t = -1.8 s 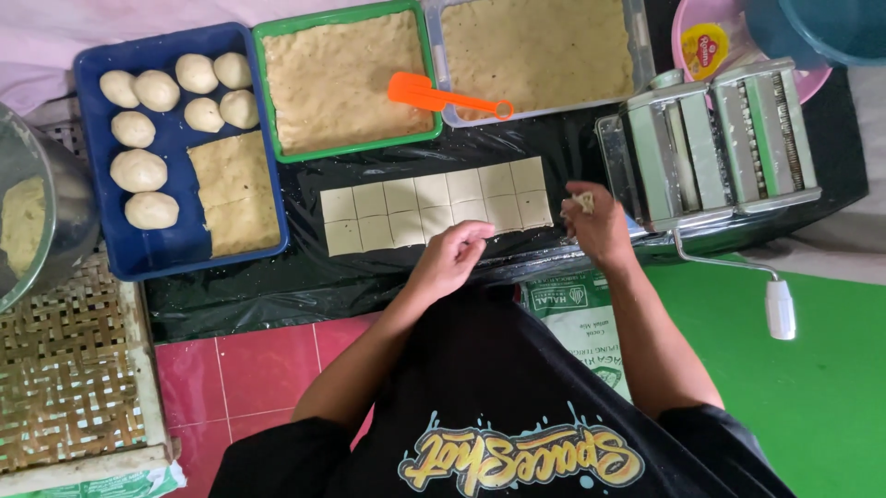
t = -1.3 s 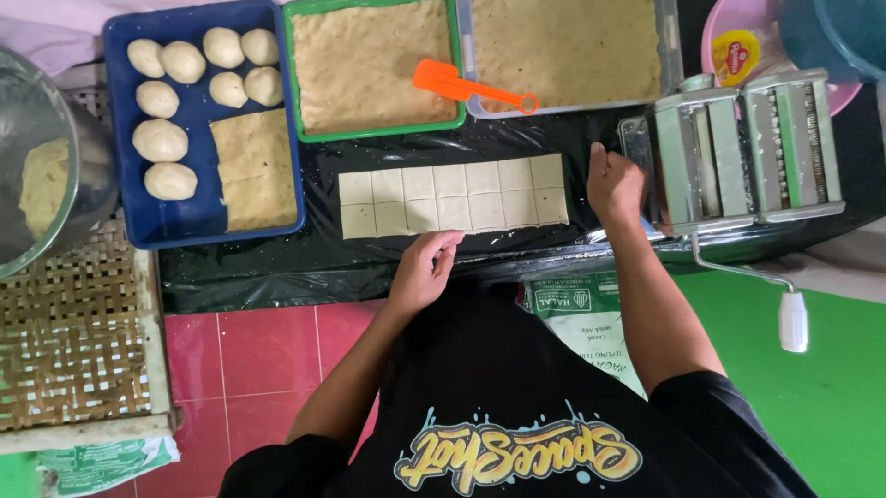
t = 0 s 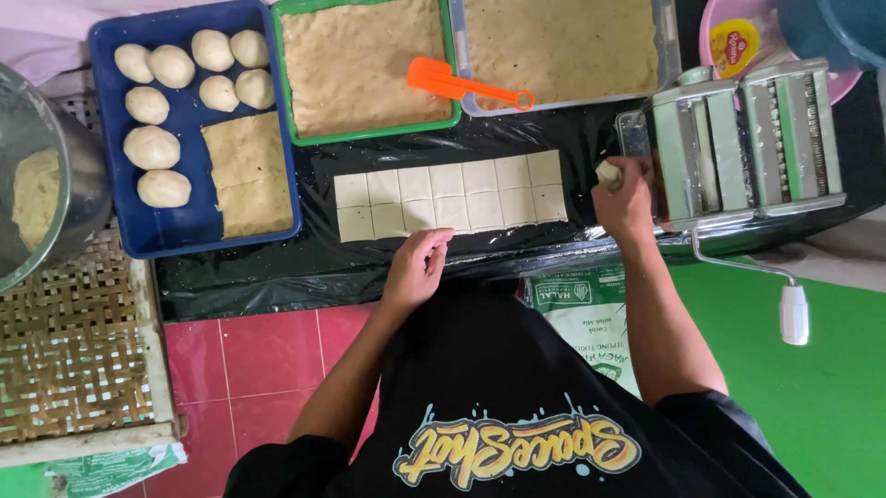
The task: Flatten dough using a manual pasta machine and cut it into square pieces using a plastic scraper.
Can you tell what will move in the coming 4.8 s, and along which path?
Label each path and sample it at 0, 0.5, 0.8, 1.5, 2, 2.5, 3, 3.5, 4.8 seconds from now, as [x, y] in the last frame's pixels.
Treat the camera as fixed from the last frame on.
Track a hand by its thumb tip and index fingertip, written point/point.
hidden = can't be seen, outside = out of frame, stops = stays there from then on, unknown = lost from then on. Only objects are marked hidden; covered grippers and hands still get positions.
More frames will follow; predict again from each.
small lump of dough scraps: [609, 174] [594, 149] [601, 160] stops
left hand: [442, 247]/[451, 234] [436, 251]/[448, 235] [431, 249]/[440, 238] [446, 257]/[458, 248] stops
right hand: [600, 187]/[607, 163] [588, 159]/[596, 145] [577, 203]/[579, 191] [557, 231]/[568, 218] [557, 229]/[567, 223] [569, 236]/[577, 223] [577, 232]/[585, 218] [568, 229]/[573, 211] [551, 233]/[559, 226]

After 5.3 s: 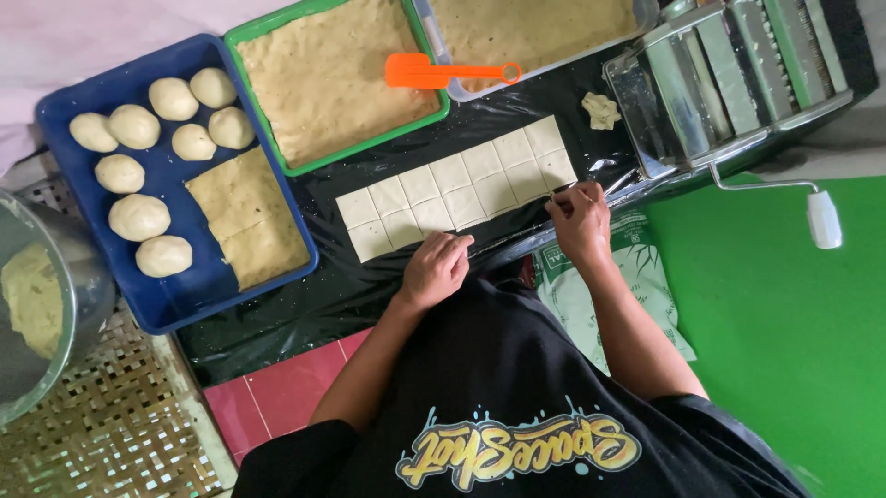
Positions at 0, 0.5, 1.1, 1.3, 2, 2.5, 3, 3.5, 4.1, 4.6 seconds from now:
thin strip of dough trimming: [555, 194] [550, 198] [542, 201] [540, 201] [527, 207] [518, 212] [492, 224] [486, 229] [486, 233] [485, 226]
right hand: [549, 206]/[558, 199] [546, 208]/[557, 195] [538, 212]/[544, 202] [535, 213]/[539, 203] [526, 220]/[529, 213] [516, 224]/[523, 209] [489, 242]/[492, 236] [488, 234]/[498, 233] [490, 235]/[494, 223] [484, 236]/[490, 231]

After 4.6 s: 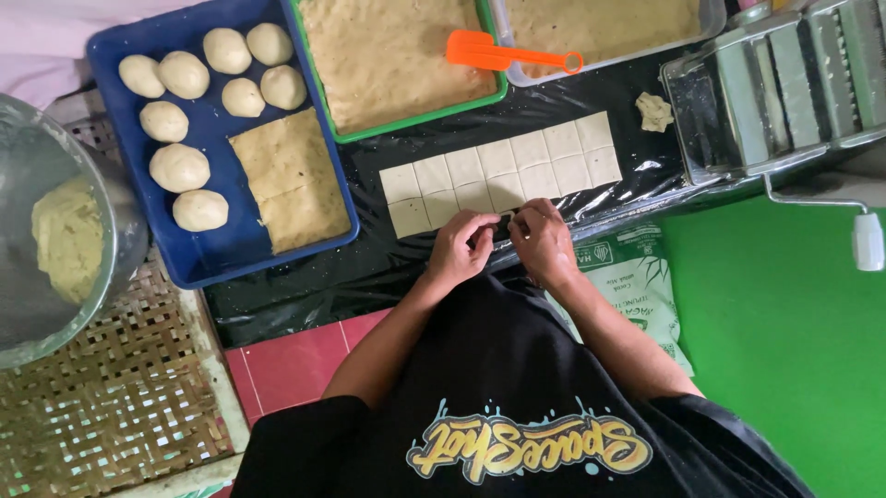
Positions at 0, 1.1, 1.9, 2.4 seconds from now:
small lump of dough scraps: [653, 112] [652, 92] [640, 90] [651, 95]
left hand: [489, 229]/[499, 218] [482, 229]/[494, 215] [483, 241]/[493, 228] [463, 251]/[473, 238]
right hand: [511, 225]/[517, 222] [666, 84]/[661, 84] [592, 133]/[590, 100] [545, 144]/[547, 109]

